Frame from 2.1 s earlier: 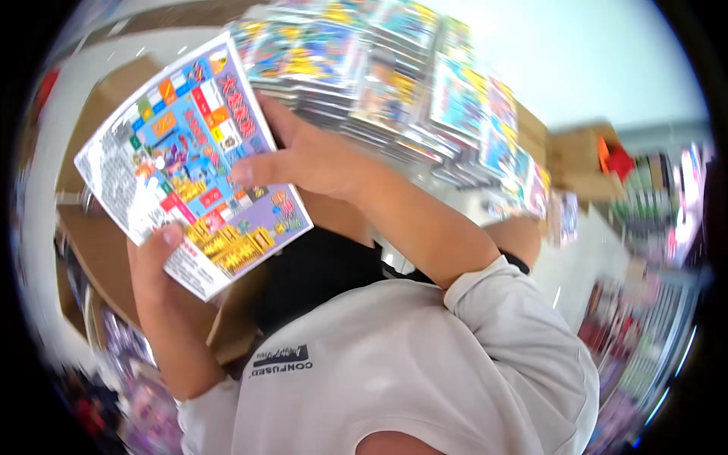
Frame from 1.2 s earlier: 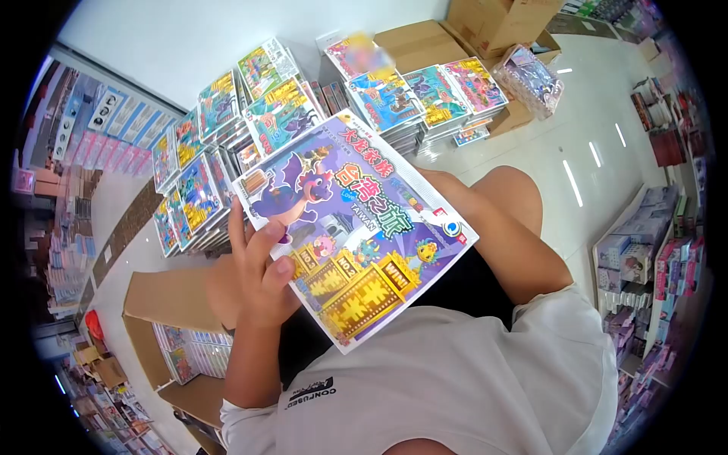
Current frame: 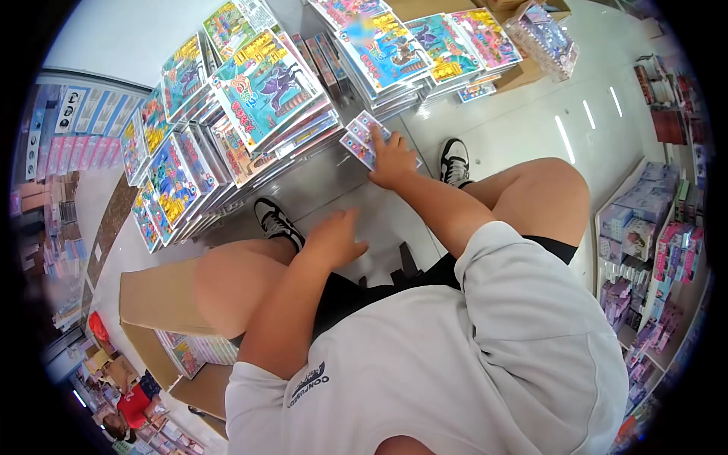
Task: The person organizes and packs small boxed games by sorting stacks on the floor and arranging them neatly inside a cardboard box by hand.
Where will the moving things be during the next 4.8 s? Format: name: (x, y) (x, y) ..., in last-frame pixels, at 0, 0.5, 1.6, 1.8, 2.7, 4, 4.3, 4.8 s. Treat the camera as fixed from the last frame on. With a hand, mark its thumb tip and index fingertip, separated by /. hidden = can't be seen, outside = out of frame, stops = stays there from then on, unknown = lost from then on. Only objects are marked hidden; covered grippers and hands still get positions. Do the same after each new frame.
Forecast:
pair of purple game boxes: (377, 139) (371, 133) (349, 103) (346, 103) (338, 90) hidden hidden hidden
purple dragon game box: (363, 150) (360, 147) (327, 176) (327, 176) (325, 181) (300, 192) (288, 199) (202, 265)
left hand: (364, 247)/(353, 211) (369, 243)/(360, 211) (367, 247)/(359, 216) (368, 244)/(362, 214) (379, 254)/(367, 221) (372, 246)/(355, 227) (364, 238)/(357, 224) (348, 171)/(323, 177)
right hand: (374, 174)/(379, 127) (365, 170)/(376, 127) (355, 126)/(384, 108) (362, 127)/(382, 135) (337, 208)/(359, 187) (318, 196)/(320, 200) (318, 208)/(323, 198) (329, 195)/(324, 165)

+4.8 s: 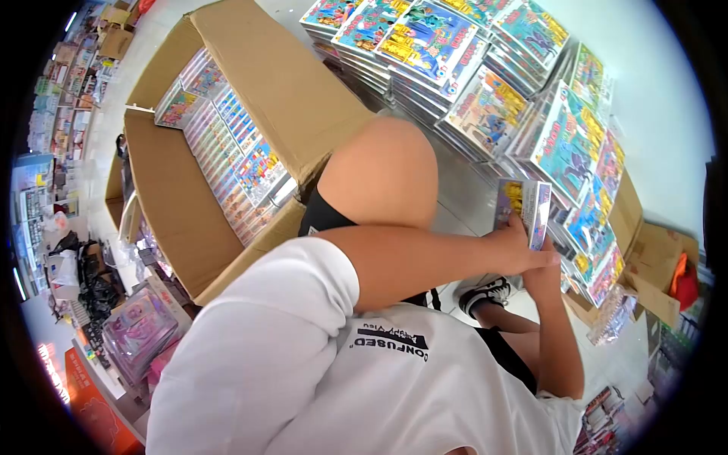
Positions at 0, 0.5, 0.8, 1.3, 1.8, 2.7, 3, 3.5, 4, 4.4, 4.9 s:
purple dragon game box: (523, 214) (522, 332) (451, 334) (438, 293) (467, 298) (501, 331) (546, 339) (598, 289) (602, 149) (601, 125) (591, 121)
blue game box: (260, 173) (260, 173) (260, 173) (273, 155) (274, 161) (491, 326) (543, 339) (588, 278) (598, 166) (605, 131) (597, 128)
left hand: (547, 263)/(510, 222) (513, 318)/(522, 297) (373, 334)/(402, 289) (275, 192)/(263, 158) (280, 188)/(266, 156) (419, 311)/(457, 279) (531, 341)/(539, 295) (596, 265)/(576, 270) (478, 331)/(488, 306) (490, 285)/(500, 278) (484, 279)/(503, 275)
right hand: (516, 247)/(528, 226) (529, 328)/(557, 295) (502, 350)/(509, 302) (491, 324)/(501, 279) (501, 323)/(506, 279) (512, 374)/(541, 305) (522, 366)/(580, 324) (612, 316)/(623, 290) (617, 140)/(630, 136) (593, 133)/(609, 129) (588, 137)/(601, 131)

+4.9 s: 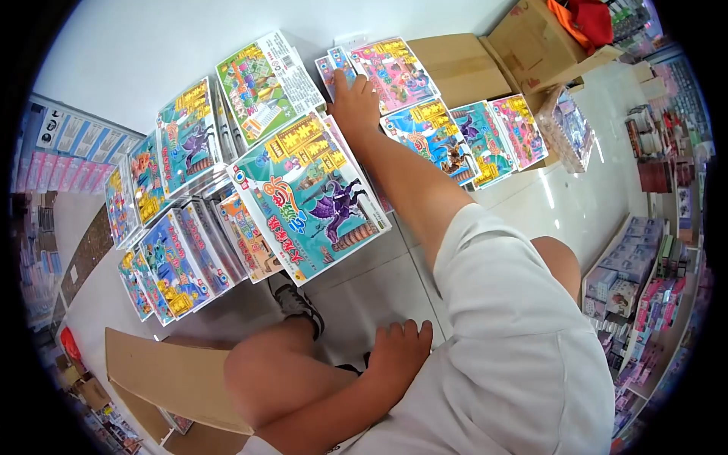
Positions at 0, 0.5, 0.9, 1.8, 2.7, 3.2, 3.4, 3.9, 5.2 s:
blue game box: hidden hidden hidden hidden (286, 425) (227, 444) outside (478, 238) (329, 66)
left hand: (409, 349)/(419, 328) (409, 351)/(413, 336) (424, 354)/(416, 332) (241, 421)/(236, 422) (297, 421)/(268, 398) (229, 453)/(219, 449) outside (501, 360)/(535, 334) (419, 345)/(427, 314)
right hand: (341, 99)/(341, 74) (321, 102)/(332, 68) (357, 122)/(352, 89) (540, 190)/(534, 178) (531, 244)/(535, 231) (544, 261)/(540, 249) (450, 454)/(436, 422) (518, 257)/(504, 193) (328, 77)/(332, 63)

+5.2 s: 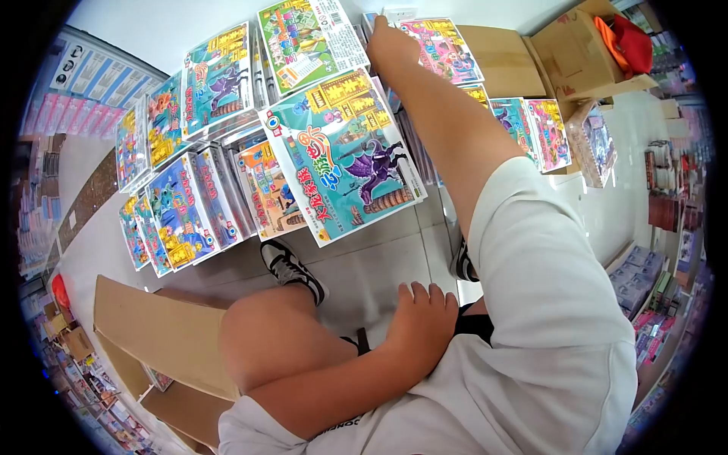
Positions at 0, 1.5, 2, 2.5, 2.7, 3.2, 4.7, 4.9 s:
large open cardboard box: (165, 358) (212, 407) (206, 403) (213, 403) (214, 399) (213, 416) (204, 375) (204, 375)
pair of purple game boxes: (146, 358) (146, 358) (146, 358) (146, 358) (146, 358) (146, 358) (179, 384) (176, 380)
left hand: (429, 327)/(442, 296) (282, 420)/(232, 419) (246, 379)/(241, 371) (244, 371)/(230, 361) (245, 372)/(231, 365) (282, 403)/(263, 396) (229, 370)/(220, 367) (193, 391)/(185, 392)
right hand: (374, 42)/(380, 30) (501, 195)/(485, 169) (380, 446)/(341, 424) (314, 392)/(308, 381) (259, 387)/(258, 370) (224, 388)/(209, 362) (183, 379)/(168, 366) (182, 371)/(170, 366)

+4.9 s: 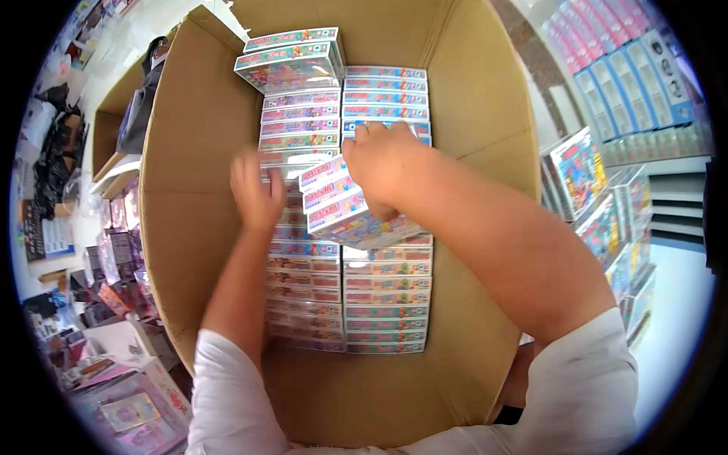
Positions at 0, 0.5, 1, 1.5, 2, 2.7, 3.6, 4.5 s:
pair of purple game boxes: (362, 191) (371, 170) (374, 194) hidden hidden outside outside (567, 410)
purple dragon game box: (347, 171) (374, 149) (377, 172) hidden hidden hidden outside (427, 436)
pair of teal game boxes: (291, 61) (292, 67) (190, 197) (209, 435) hidden hidden outside outside
left hand: (271, 173)/(265, 153) (297, 73)/(311, 44) (189, 254)/(138, 198) outside outside outside outside outside
right hand: (391, 214)/(368, 154) (398, 200)/(373, 131) (384, 234)/(347, 162) unknown

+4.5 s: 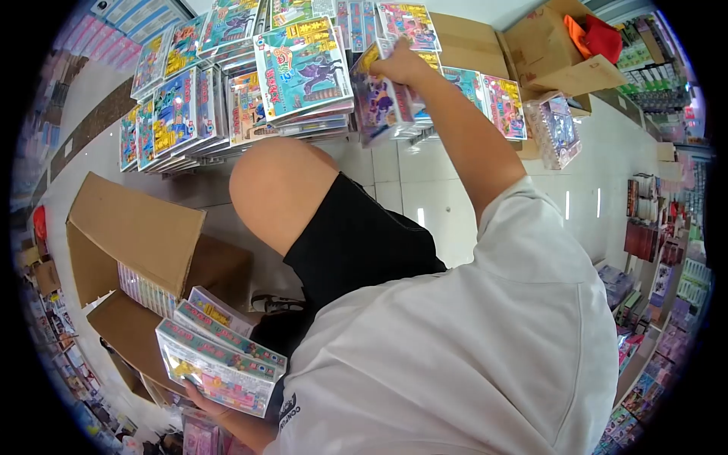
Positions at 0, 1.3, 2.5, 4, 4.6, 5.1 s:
pair of purple game boxes: (383, 93) hidden hidden (368, 84) stops
purple dragon game box: (222, 313) (202, 354) (227, 374) (314, 230) (462, 20) (429, 8)
pair of teal game boxes: (218, 362) (226, 423) (223, 392) (313, 240) (455, 38) (427, 30)
left hand: (180, 381)/(184, 357) (196, 409)/(179, 373) (200, 391)/(195, 356) (297, 316)/(248, 260) (401, 186)/(394, 135) (381, 171)/(384, 149)
right hand: (370, 69)/(400, 47) (207, 300)/(198, 263) (275, 366)/(230, 376) (407, 305)/(372, 159) (491, 45)/(477, 37) (448, 16)/(439, 21)

